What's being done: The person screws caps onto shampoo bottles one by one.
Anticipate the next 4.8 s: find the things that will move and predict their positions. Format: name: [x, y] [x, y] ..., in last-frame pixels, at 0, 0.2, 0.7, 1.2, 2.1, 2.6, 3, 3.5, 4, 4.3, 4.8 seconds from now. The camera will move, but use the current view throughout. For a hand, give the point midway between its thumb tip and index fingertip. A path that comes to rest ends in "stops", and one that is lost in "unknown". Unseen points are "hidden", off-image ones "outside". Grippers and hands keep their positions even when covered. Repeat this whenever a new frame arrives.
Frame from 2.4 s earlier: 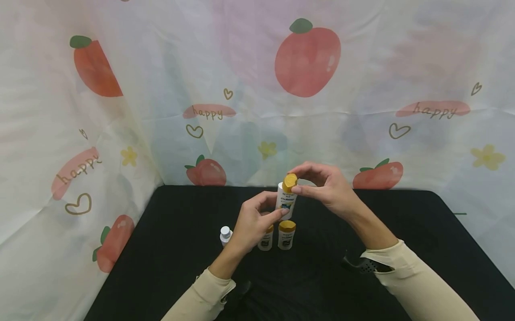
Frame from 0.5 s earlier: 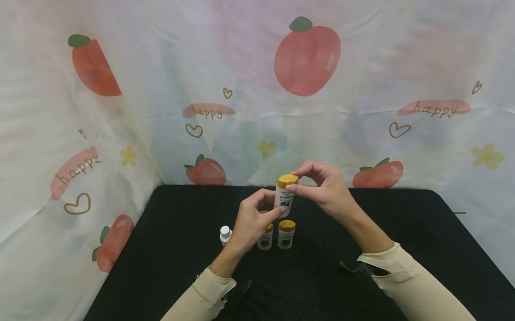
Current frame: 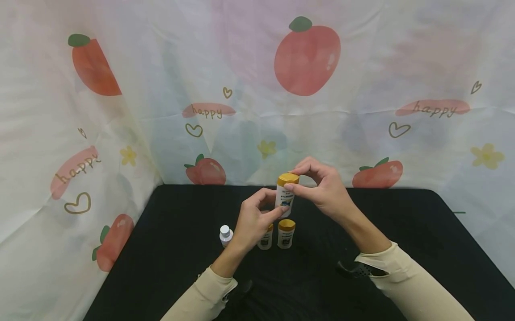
white shampoo bottle: [284, 200] [284, 200] [284, 200] [285, 199] [293, 200] [299, 205] [305, 210] [308, 218] [306, 224] [307, 228] [307, 233]
gold bottle cap: [288, 179] [287, 178] [288, 179] [289, 180] [296, 181] [303, 187] [308, 192] [311, 201] [310, 208] [309, 213] [310, 218]
left hand: [294, 202] [295, 201] [294, 202] [295, 199] [303, 202] [309, 200] [315, 200] [318, 210] [318, 216] [317, 220] [317, 225]
right hand: [298, 183] [296, 181] [297, 181] [296, 182] [306, 184] [311, 189] [315, 193] [320, 202] [320, 209] [319, 213] [320, 218]

